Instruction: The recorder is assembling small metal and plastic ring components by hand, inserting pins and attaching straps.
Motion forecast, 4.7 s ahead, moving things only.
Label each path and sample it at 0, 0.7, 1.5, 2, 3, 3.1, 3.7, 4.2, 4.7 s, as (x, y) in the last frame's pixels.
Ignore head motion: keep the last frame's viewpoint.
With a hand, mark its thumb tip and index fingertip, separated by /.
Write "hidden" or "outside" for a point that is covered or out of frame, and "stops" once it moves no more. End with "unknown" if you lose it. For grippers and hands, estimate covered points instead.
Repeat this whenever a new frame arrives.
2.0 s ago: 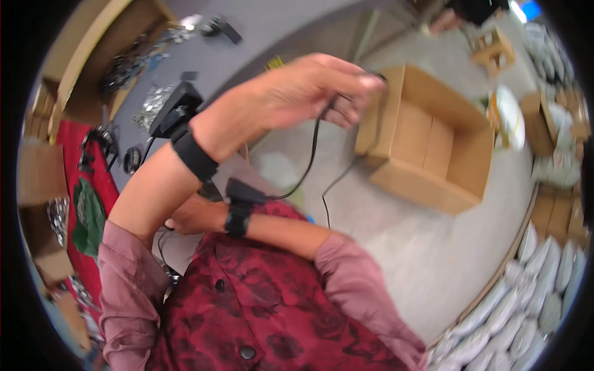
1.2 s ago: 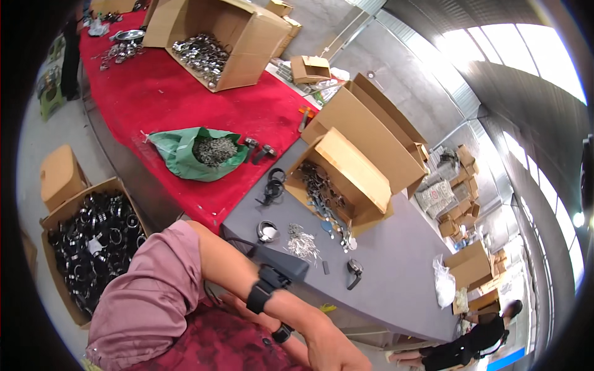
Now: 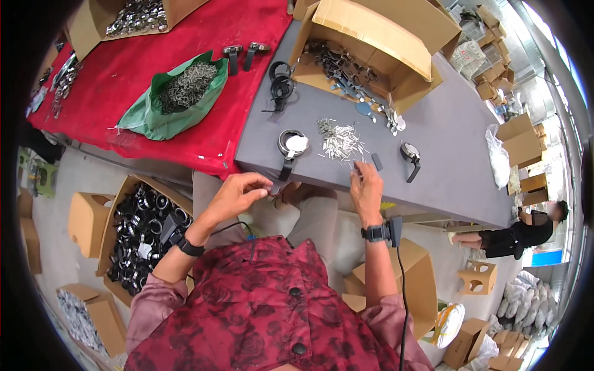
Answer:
small silver metal pin: hidden hidden hidden (349, 143) (336, 143) (334, 144) (337, 142) (331, 151) (326, 149)
tiny wire spring: (270, 190) (268, 162) (270, 161) (271, 160) (326, 145) (326, 145) (323, 150) (318, 137) (315, 139)
left hand: (264, 193)/(269, 185) (264, 165)/(267, 157) (265, 163)/(268, 156) (265, 162)/(269, 157) (323, 146)/(326, 143) (322, 146)/(325, 144) (320, 151)/(323, 146) (315, 139)/(315, 136) (313, 141)/(312, 139)
right hand: (353, 173)/(356, 163) (346, 158)/(347, 155) (353, 147)/(354, 147) (348, 142)/(348, 140) (339, 143)/(338, 141) (339, 143)/(338, 141) (342, 138)/(342, 138) (335, 152)/(333, 152) (339, 144)/(337, 143)

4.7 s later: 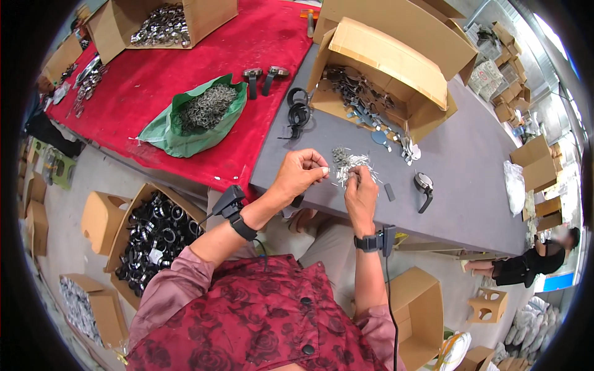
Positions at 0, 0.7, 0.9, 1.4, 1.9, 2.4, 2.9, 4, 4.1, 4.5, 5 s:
small silver metal pin: (339, 180) (332, 178) (328, 182) (330, 184) (324, 194) (325, 195) (324, 202) hidden hidden hidden hidden
tiny wire spring: (329, 169) (329, 176) (326, 179) (324, 184) (322, 189) (323, 193) (322, 199) hidden hidden hidden hidden
left hand: (327, 171)/(326, 168) (326, 177)/(325, 176) (322, 179)/(322, 175) (317, 184)/(322, 185) (320, 188)/(319, 183) (320, 192)/(318, 189) (319, 199)/(317, 196) (314, 206)/(315, 199) (312, 206)/(313, 200) (310, 205)/(310, 202) (357, 342)/(393, 338)
right hand: (353, 174)/(351, 173) (335, 178)/(335, 179) (333, 182)/(331, 183) (330, 188)/(330, 189) (328, 198)/(333, 188) (325, 201)/(331, 192) (326, 207)/(327, 198) (372, 197)/(370, 199) (379, 198)/(378, 200) (440, 179)/(440, 176) (342, 201)/(342, 199)

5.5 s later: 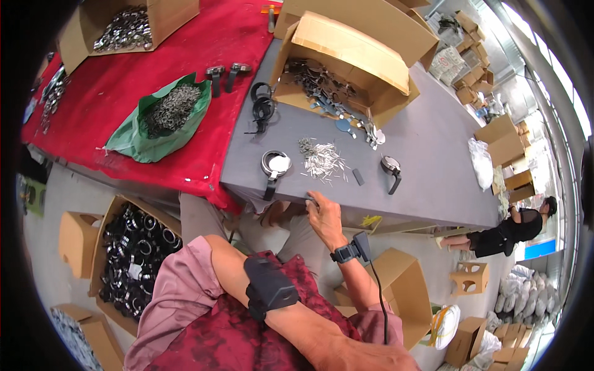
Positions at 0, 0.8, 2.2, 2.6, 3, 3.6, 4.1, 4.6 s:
left hand: outside (305, 261)/(314, 252) (284, 191)/(288, 193) (286, 198)/(289, 198) (279, 208)/(283, 206) (277, 210)/(278, 208) (269, 214)/(271, 212) (267, 210)/(269, 208)
right hand: (309, 201)/(310, 195) (317, 182)/(322, 178) (297, 190)/(295, 192) (294, 198)/(293, 198) (385, 184)/(383, 186) (345, 178)/(345, 173) (313, 161)/(314, 152) (318, 155)/(319, 151)

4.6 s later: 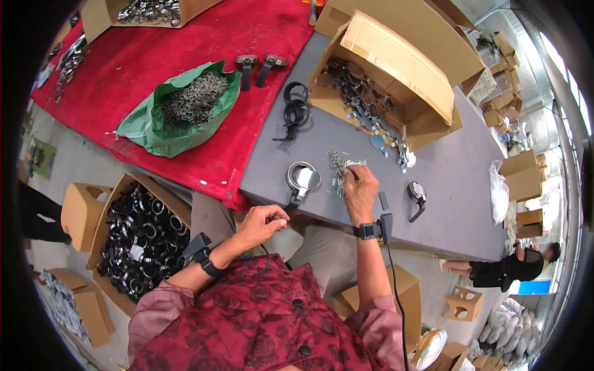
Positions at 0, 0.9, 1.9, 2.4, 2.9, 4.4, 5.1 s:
small silver metal pin: hidden hidden hidden hidden hidden (324, 189) (311, 184)
left hand: (284, 221)/(286, 219) (307, 184)/(310, 181) (338, 165)/(338, 160) (335, 167)/(336, 162) (332, 155)/(335, 150) (319, 187)/(321, 187) (303, 183)/(303, 179)
right hand: (347, 171)/(347, 167) (353, 167)/(352, 165) (352, 165)/(351, 163) (349, 163)/(349, 165) (349, 163)/(348, 163) (328, 191)/(328, 185) (313, 189)/(314, 186)

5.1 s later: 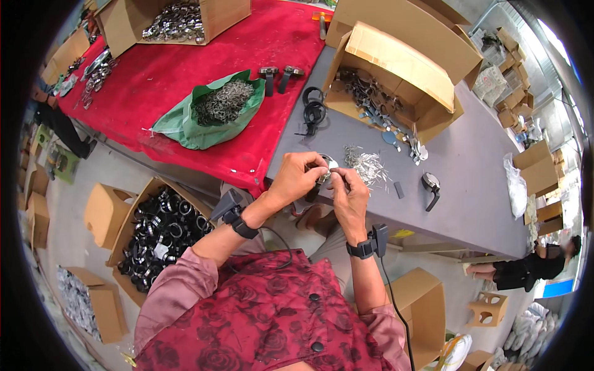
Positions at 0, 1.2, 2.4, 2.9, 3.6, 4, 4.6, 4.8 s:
small silver metal pin: (330, 171) hidden hidden (324, 186) (325, 186) (326, 188) (328, 192) (328, 195)
left hand: (323, 170)/(324, 167) (318, 182)/(318, 181) (317, 184)/(316, 182) (319, 177)/(318, 175) (323, 179)/(318, 178) (323, 182)/(318, 181) (321, 183)/(324, 182) (321, 188)/(322, 186)
right hand: (333, 175)/(333, 173) (325, 189)/(327, 193) (325, 192)/(325, 194) (326, 189)/(321, 191) (327, 193)/(331, 185) (327, 192)/(330, 187) (333, 194)/(324, 190) (331, 196)/(323, 194)

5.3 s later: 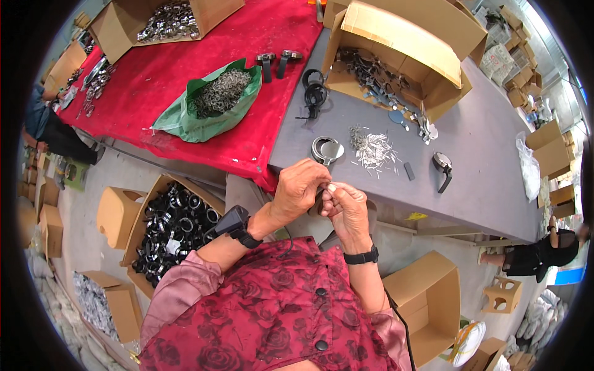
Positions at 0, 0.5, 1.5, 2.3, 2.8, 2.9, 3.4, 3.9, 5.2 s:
left hand: (323, 174)/(326, 176) (321, 173)/(323, 173) (318, 182)/(324, 178) (308, 147)/(309, 145) (310, 157)/(309, 154) (310, 157)/(309, 155) (307, 160)/(308, 157) (308, 162)/(310, 160) (306, 165)/(307, 163)
right hand: (334, 186)/(326, 183) (333, 185)/(324, 181) (331, 186)/(322, 184) (344, 176)/(344, 159) (342, 162)/(334, 148) (341, 160)/(333, 147) (340, 157)/(338, 145) (343, 159)/(342, 151) (331, 166)/(334, 154)

